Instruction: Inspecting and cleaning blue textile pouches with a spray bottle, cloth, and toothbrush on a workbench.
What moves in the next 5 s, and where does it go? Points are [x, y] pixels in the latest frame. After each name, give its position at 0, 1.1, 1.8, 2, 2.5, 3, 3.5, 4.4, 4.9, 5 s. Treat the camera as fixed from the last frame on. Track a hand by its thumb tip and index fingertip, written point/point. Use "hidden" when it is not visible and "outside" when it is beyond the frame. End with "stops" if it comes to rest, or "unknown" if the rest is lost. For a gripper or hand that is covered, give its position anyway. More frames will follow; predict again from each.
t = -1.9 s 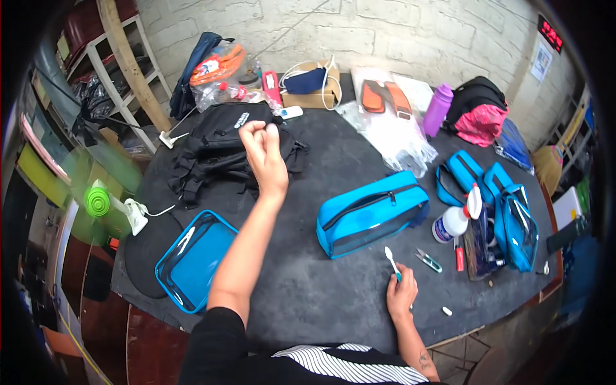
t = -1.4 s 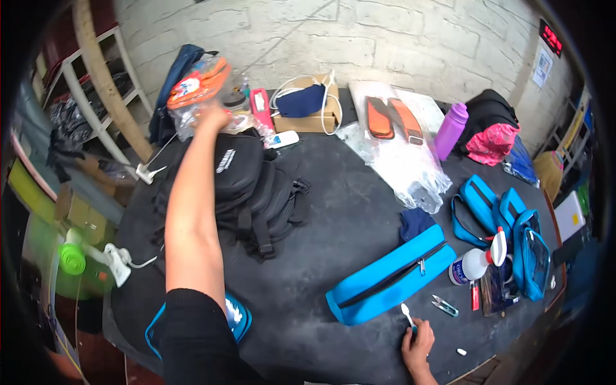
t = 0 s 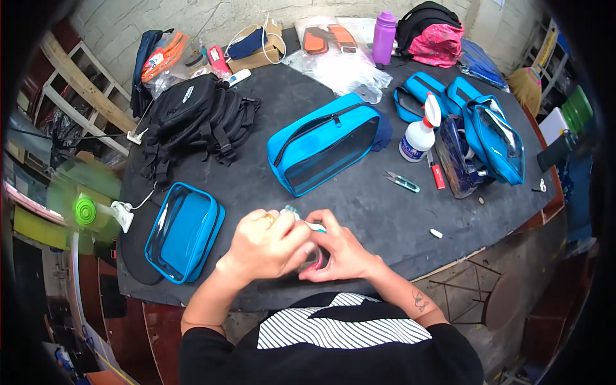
clear plastic bottle with red label: [312, 260] [314, 238] [312, 233] [318, 240] [329, 217] [324, 221] [325, 222] [300, 195] [292, 192] [293, 193]
red bottle cap: hidden [279, 227] [284, 235] [285, 237] [295, 212] [294, 215] [286, 218] [271, 224] stops
white and teal toothbrush: [314, 227] [324, 211] [328, 216] [329, 209] [344, 193] [341, 198] [343, 203] [394, 205] [375, 197] [371, 199]
left hand: [308, 242]/[294, 234] [290, 226]/[284, 226] [280, 214]/[274, 236] [287, 224]/[278, 232] [298, 211]/[297, 197] [297, 220]/[295, 201] [271, 200]/[270, 222] [270, 201]/[292, 176] [260, 198]/[284, 173] [261, 198]/[285, 173]
right hand: [306, 275]/[309, 243] [315, 254]/[322, 231] [324, 244]/[325, 221] [322, 257]/[323, 227] [335, 228]/[343, 206] [331, 237]/[340, 215] [335, 237]/[342, 213] [410, 217]/[406, 188] [397, 205]/[387, 194] [394, 204]/[383, 194]

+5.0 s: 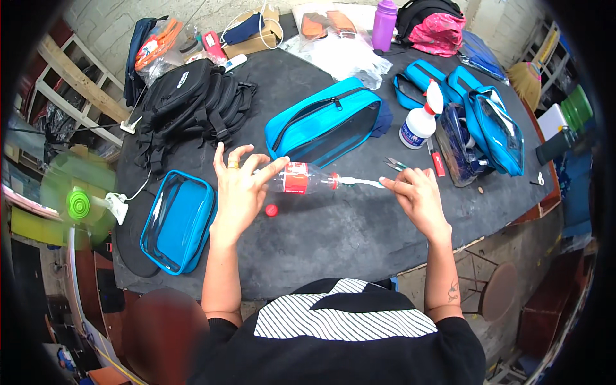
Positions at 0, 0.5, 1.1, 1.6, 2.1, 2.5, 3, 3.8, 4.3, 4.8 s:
clear plastic bottle with red label: [294, 178] [303, 167] [320, 165] [320, 162] [298, 169] [294, 170] [272, 179] [256, 209] [290, 229] [302, 234]
red bottle cap: [271, 210] [271, 210] [271, 210] [271, 210] [271, 210] [271, 210] [271, 210] [314, 176] [323, 199] [334, 209]
white and teal toothbrush: [375, 184] [354, 170] [353, 173] [374, 169] [386, 163] [382, 160] [378, 176] [386, 194] stops
left hand: [260, 184]/[285, 157] [269, 177]/[278, 145] [282, 158]/[302, 140] [283, 166]/[293, 143] [277, 186]/[267, 160] [277, 188]/[265, 163] [258, 199]/[244, 178] [258, 235]/[241, 201] [270, 253]/[289, 230] [272, 241]/[303, 241]
right hand: [396, 191]/[385, 180] [379, 179]/[367, 170] [368, 184]/[368, 177] [383, 176]/[384, 172] [422, 164]/[418, 160] [410, 165]/[412, 159] [399, 181]/[399, 176] [314, 183]/[311, 163] [335, 201]/[322, 188] [342, 213]/[335, 198]

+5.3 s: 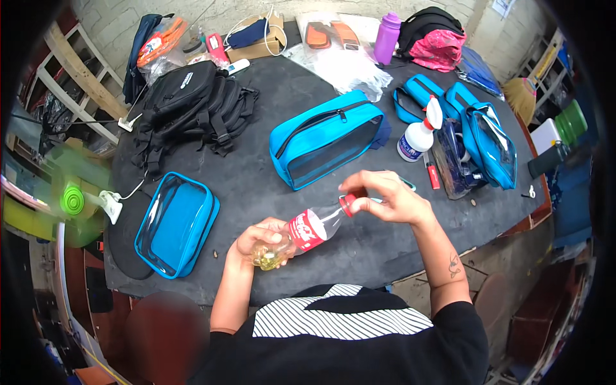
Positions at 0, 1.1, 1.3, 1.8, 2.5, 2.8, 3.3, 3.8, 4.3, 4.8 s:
clear plastic bottle with red label: [304, 231] [310, 233] [301, 241] [290, 216] [182, 41] [190, 50] stops
red bottle cap: [349, 204] [340, 207] [309, 167] [244, 91] [191, 32] [184, 41] stops
white and teal toothbrush: [377, 200] [377, 200] [377, 200] [377, 200] [377, 200] [377, 200] [377, 200] [377, 200] [368, 205] [401, 203]
white spray bottle with red trigger: [418, 138] [418, 138] [418, 138] [418, 138] [418, 138] [418, 138] [418, 138] [418, 138] [466, 176] [452, 243]
left hand: [271, 236]/[297, 242] [295, 258]/[297, 241] [289, 259]/[293, 237] [278, 240]/[272, 204] [284, 183]/[264, 169] [293, 189]/[274, 170] [283, 184]/[266, 167] [261, 186]/[252, 177] [365, 207]/[360, 201] [407, 209]/[405, 196]
right hand: [352, 207]/[349, 194] [337, 211]/[349, 214] [326, 210]/[339, 216] [323, 186]/[334, 192] [196, 37]/[194, 26] [193, 47]/[187, 36] [235, 33]/[215, 18] [424, 134]/[452, 120] [488, 156]/[481, 149] [451, 217]/[458, 197]

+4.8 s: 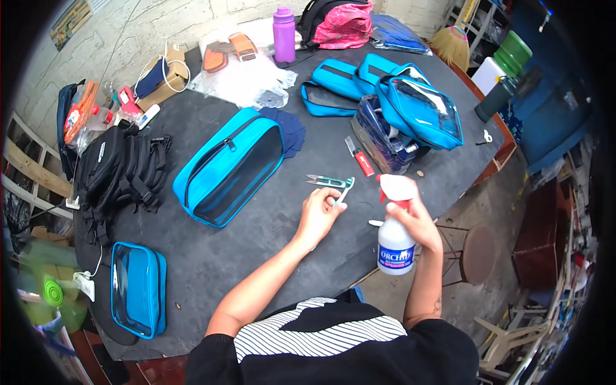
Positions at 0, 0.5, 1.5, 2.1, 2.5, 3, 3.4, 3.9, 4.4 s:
white and teal toothbrush: [337, 202] [311, 179] [302, 170] [320, 137] [323, 125] [262, 179] [253, 188] [257, 184] [277, 156]
white spray bottle with red trigger: [397, 234] [358, 198] [327, 144] [319, 126] stops
blue zippered pouch with clear window: [229, 167] [229, 167] [229, 167] [229, 167] [230, 165] [244, 162] stops
left hand: [342, 208]/[336, 195] [317, 168]/[307, 165] [301, 155]/[292, 156] [307, 157]/[285, 138] [198, 188]/[190, 176] [223, 190]/[216, 162] [224, 194]/[215, 162] [226, 192]/[215, 161] [229, 189]/[221, 165]
right hand: [390, 205]/[393, 179] [338, 173]/[338, 149] [313, 123]/[319, 99] [322, 154]/[320, 143] [325, 136]/[322, 131] [281, 195]/[263, 181] [273, 206]/[250, 191] [274, 202]/[255, 189] [290, 169]/[271, 148]

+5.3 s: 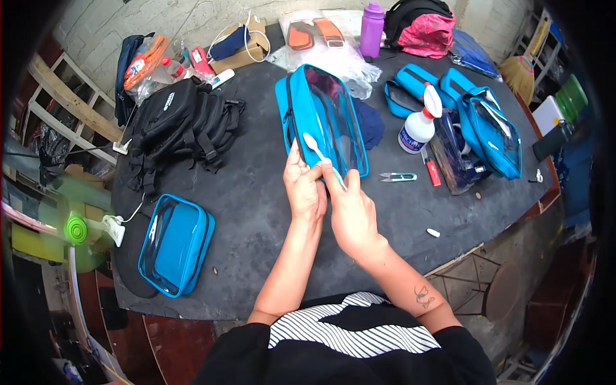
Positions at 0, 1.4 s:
white and teal toothbrush: [329, 167] [321, 186]
blue zippered pouch with clear window: [321, 123] [305, 132]
left hand: [325, 167]/[305, 132] [310, 173]/[290, 145]
right hand: [341, 200]/[329, 165] [334, 213]/[320, 178]

